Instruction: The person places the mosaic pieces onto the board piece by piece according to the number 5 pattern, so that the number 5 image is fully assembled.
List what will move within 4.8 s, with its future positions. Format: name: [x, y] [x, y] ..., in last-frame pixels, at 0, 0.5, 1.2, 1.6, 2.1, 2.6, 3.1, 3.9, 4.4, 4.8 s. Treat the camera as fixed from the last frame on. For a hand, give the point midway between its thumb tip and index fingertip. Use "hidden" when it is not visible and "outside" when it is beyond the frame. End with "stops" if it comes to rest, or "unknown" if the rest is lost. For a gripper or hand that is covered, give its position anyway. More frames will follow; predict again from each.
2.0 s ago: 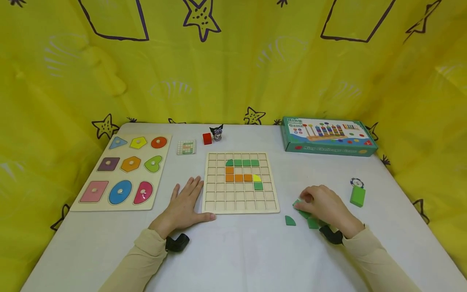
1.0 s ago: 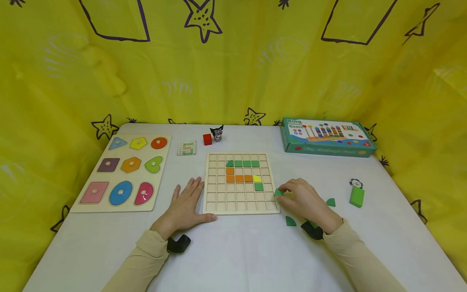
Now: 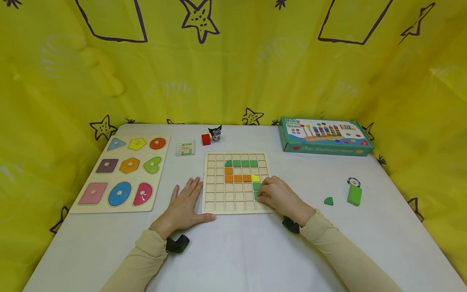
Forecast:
green quarter-circle mosaic tile: [328, 201] [329, 200] [329, 199] [323, 198] [321, 198] [308, 192] [263, 199] [259, 204] stops
right hand: [261, 200] [316, 193] [335, 203] [329, 201] [324, 202] [309, 195] [265, 202] [262, 206] [301, 192] [313, 209]

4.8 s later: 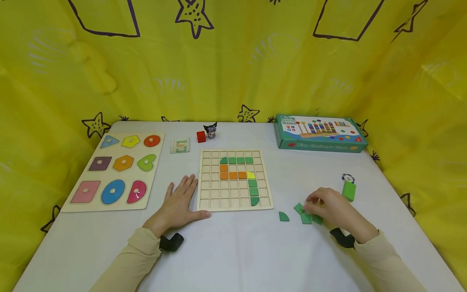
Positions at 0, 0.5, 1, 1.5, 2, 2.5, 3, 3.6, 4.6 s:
green square mosaic tile: [299, 208] [297, 205] [282, 194] [256, 193] [245, 201] stops
green square mosaic tile: [317, 219] [317, 219] [317, 219] [317, 219] [317, 219] [317, 219] [318, 218] [318, 217] [280, 197]
right hand: [307, 206] [301, 209] [285, 197] [257, 200] [248, 204] [248, 204] [282, 197] [322, 220] [284, 200]

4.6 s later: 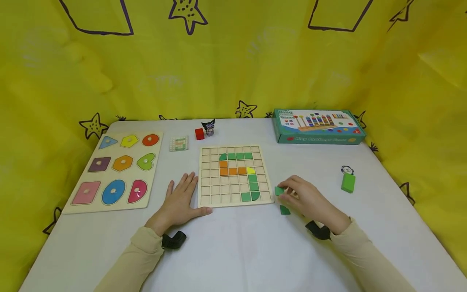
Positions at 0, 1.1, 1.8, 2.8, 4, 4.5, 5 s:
green square mosaic tile: [279, 191] [235, 197] stops
green quarter-circle mosaic tile: [285, 211] hidden [283, 209] [278, 209] [224, 196] stops
right hand: [283, 194] [246, 196] [284, 213] [282, 211] [227, 200] [247, 197] [313, 212]

